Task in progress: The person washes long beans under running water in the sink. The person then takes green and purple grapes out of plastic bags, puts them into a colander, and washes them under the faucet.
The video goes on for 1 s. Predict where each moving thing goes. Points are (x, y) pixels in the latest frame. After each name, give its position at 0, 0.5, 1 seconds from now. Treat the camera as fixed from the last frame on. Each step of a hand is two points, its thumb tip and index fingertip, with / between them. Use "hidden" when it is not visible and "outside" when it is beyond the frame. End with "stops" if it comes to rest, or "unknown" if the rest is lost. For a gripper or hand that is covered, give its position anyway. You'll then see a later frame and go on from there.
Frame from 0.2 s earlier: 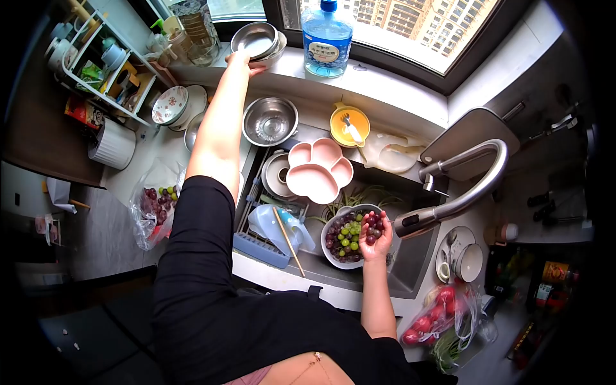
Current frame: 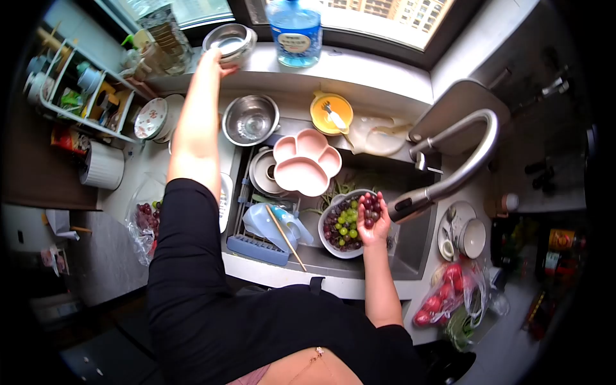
handful of purple grapes: (371, 209) (373, 204) (356, 205)
left hand: (221, 51)/(220, 54) (220, 83)/(215, 84) (182, 248)/(185, 239)
right hand: (386, 202)/(380, 195) (381, 197)/(378, 190) (357, 203)/(358, 194)

